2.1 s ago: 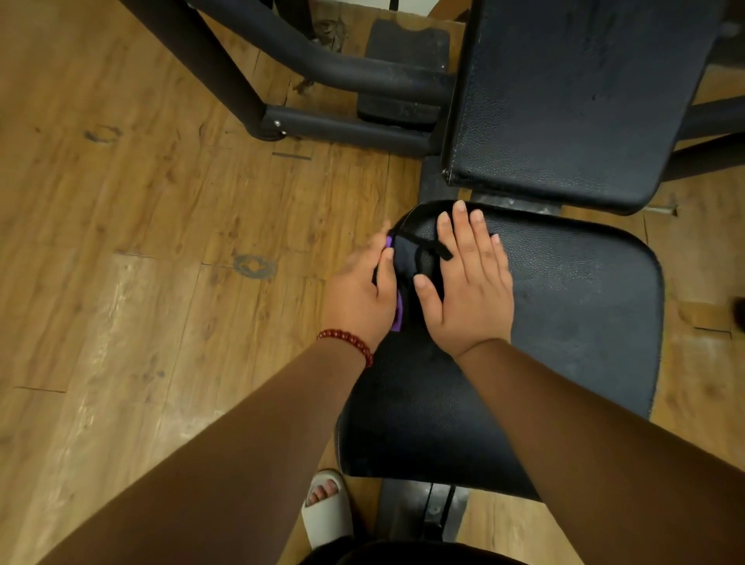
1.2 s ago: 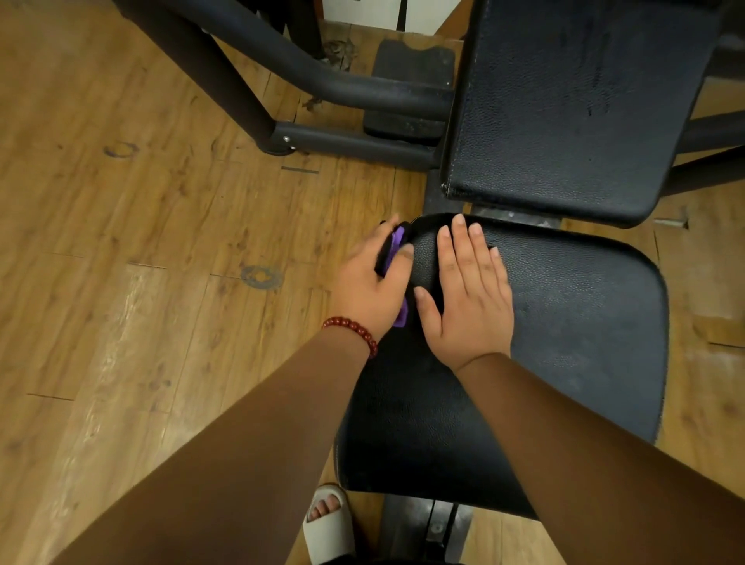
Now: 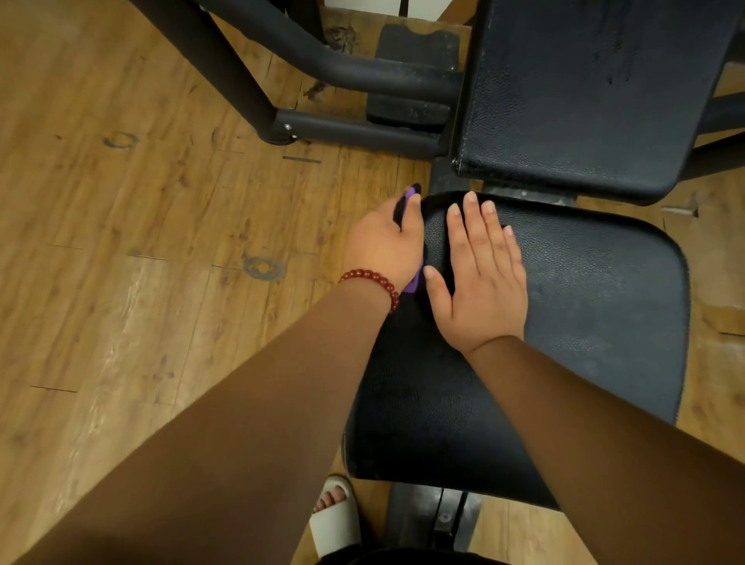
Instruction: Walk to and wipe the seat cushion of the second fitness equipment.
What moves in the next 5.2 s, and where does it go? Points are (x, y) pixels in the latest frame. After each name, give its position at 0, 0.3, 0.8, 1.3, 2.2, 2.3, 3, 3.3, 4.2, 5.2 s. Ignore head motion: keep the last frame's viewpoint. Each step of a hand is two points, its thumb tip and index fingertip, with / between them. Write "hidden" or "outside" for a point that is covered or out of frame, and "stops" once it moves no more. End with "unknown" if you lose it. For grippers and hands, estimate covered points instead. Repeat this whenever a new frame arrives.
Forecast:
purple and black cleaning cloth: (410, 233) (377, 305) (378, 304) (370, 329) (361, 362) (366, 340) (359, 358) (361, 360) (352, 426) (356, 517)
left hand: (413, 189)/(419, 210) (373, 272)/(378, 278) (372, 273)/(373, 277) (364, 294)/(371, 307) (353, 334)/(360, 332) (358, 305)/(364, 305) (348, 330)/(355, 328) (351, 332)/(364, 346) (331, 397)/(349, 395) (342, 472)/(346, 453)
right hand: (434, 258)/(461, 204) (432, 257)/(462, 203) (432, 260)/(459, 209) (420, 329)/(439, 279) (411, 341)/(433, 293) (412, 343)/(433, 293) (411, 343)/(430, 295) (411, 355)/(425, 308) (403, 414)/(420, 369) (409, 435)/(419, 379)

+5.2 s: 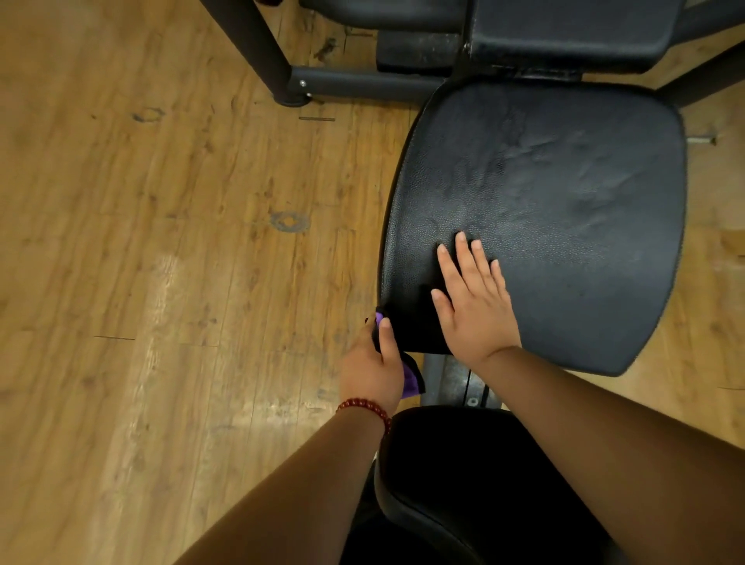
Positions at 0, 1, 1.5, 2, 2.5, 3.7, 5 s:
purple and black cleaning cloth: (396, 359) (466, 461) (456, 449) (461, 446) (476, 465) (493, 500) (524, 496)
left hand: (382, 318)/(383, 317) (476, 460)/(486, 426) (480, 463)/(487, 435) (484, 451)/(488, 422) (494, 457)/(497, 430) (457, 478)/(465, 447) (481, 500)/(463, 459)
right hand: (437, 287)/(443, 246) (506, 480)/(505, 438) (513, 503)/(500, 443) (514, 484)/(504, 428) (516, 486)/(504, 433) (486, 486)/(465, 463) (522, 526)/(495, 488)

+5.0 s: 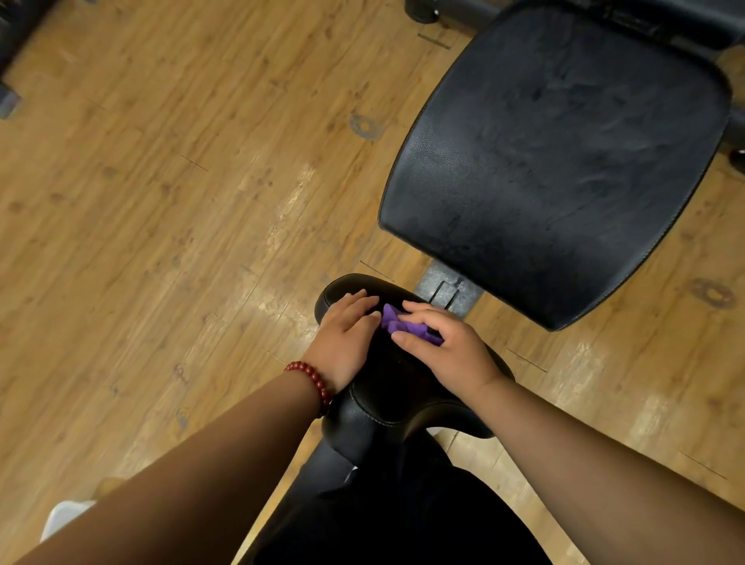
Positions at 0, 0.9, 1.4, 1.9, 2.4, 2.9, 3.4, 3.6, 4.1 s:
purple and black cleaning cloth: (405, 325) (384, 358) (382, 346) (370, 365) (373, 393) (367, 373) (363, 361) (354, 337) (350, 316)
left hand: (373, 309)/(380, 291) (345, 352)/(366, 334) (337, 355)/(367, 353) (327, 375)/(361, 369) (326, 381)/(359, 368) (324, 376)/(359, 366) (329, 368)/(359, 388) (326, 374)/(354, 364) (324, 371)/(349, 372)
right hand: (391, 334)/(391, 317) (395, 367)/(378, 345) (381, 350)/(364, 334) (379, 367)/(355, 349) (384, 400)/(358, 377) (378, 374)/(352, 357) (369, 359)/(342, 349) (359, 335)/(334, 328) (357, 320)/(333, 316)

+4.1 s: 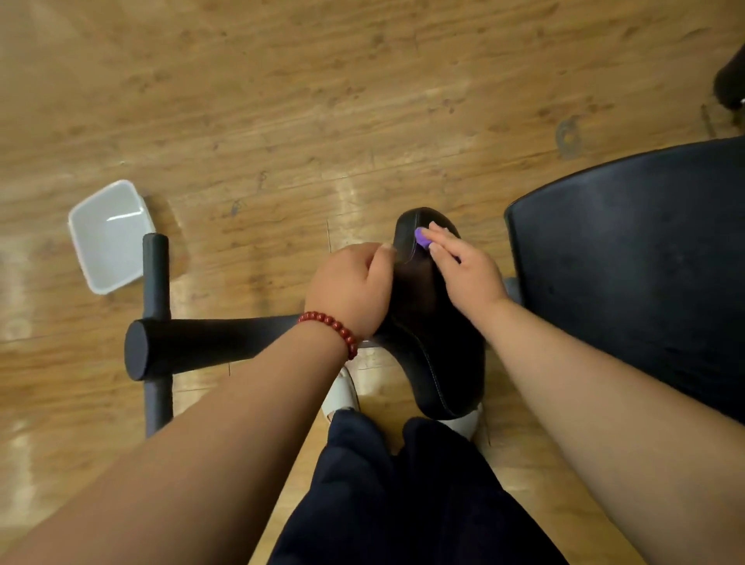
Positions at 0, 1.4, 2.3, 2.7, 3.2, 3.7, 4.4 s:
purple and black cleaning cloth: (426, 240) (425, 209) (444, 215) (441, 236) (450, 253) (457, 268) (470, 270)
right hand: (429, 247)/(415, 229) (425, 215)/(418, 199) (445, 219)/(439, 207) (444, 246)/(438, 227) (451, 262)/(449, 239) (458, 277)/(457, 255) (470, 275)/(471, 258)

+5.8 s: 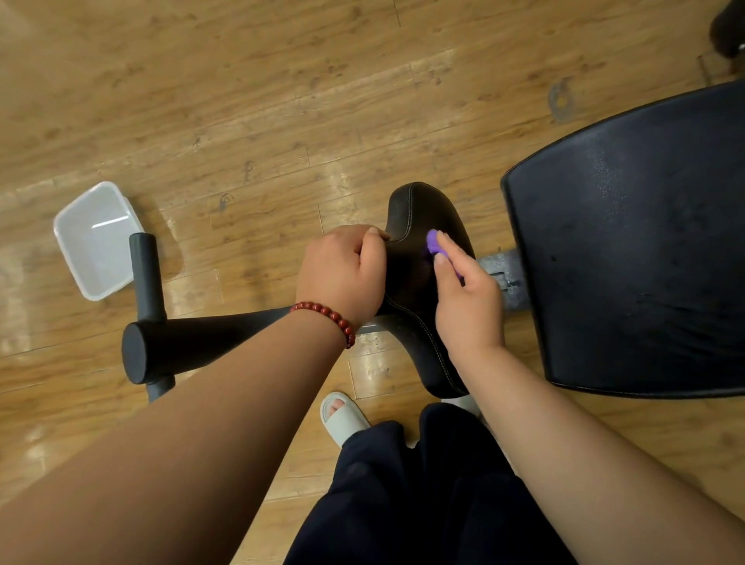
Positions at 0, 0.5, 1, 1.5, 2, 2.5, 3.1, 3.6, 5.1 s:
purple and black cleaning cloth: (436, 246) (400, 249) (397, 262) (421, 306) (459, 322) (469, 325) (469, 315) (464, 316) (475, 338)
left hand: (371, 225)/(383, 247) (369, 227)/(387, 254) (361, 230)/(385, 246) (372, 263)/(384, 242) (405, 272)/(394, 243) (414, 276)/(399, 246) (432, 302)/(400, 256) (435, 297)/(401, 257) (409, 279)/(401, 259)
right hand: (440, 256)/(436, 228) (409, 266)/(403, 231) (408, 286)/(401, 247) (423, 332)/(425, 290) (456, 336)/(460, 306) (471, 334)/(471, 308) (470, 320)/(469, 296) (464, 327)/(464, 301) (475, 346)/(479, 322)

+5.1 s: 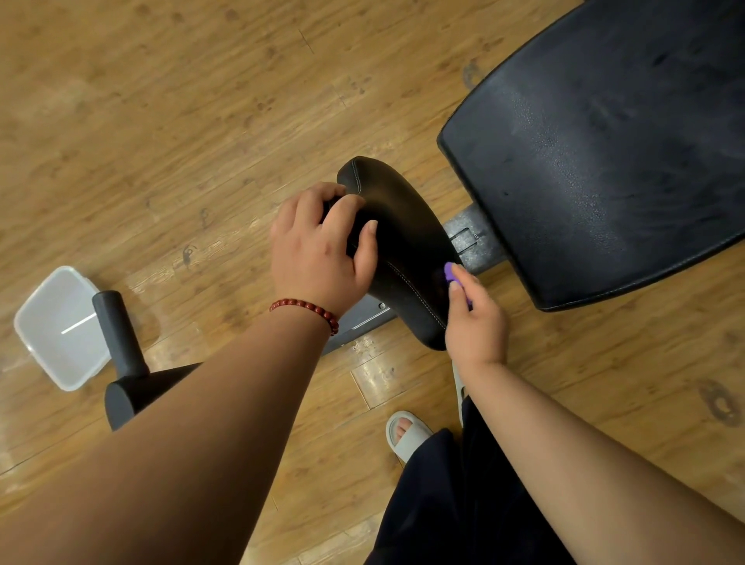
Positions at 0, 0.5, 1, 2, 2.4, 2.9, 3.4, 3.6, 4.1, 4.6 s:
purple and black cleaning cloth: (453, 276) (438, 263) (403, 218) (325, 188) (324, 200) (329, 203) (334, 199) (333, 205) (349, 179) (343, 172)
left hand: (366, 219)/(355, 208) (365, 219)/(354, 207) (366, 219)/(355, 206) (315, 202)/(287, 174) (314, 201)/(272, 174) (322, 197)/(283, 162) (317, 180)/(304, 164) (318, 176)/(301, 164) (312, 165)/(297, 161) (332, 176)/(346, 176)
right hand: (455, 282)/(452, 261) (441, 269)/(437, 248) (405, 228)/(397, 203) (328, 181)/(308, 181) (326, 191)/(311, 204) (326, 200)/(314, 211) (331, 197)/(319, 206) (331, 200)/(316, 205) (342, 194)/(320, 197) (344, 173)/(330, 175)

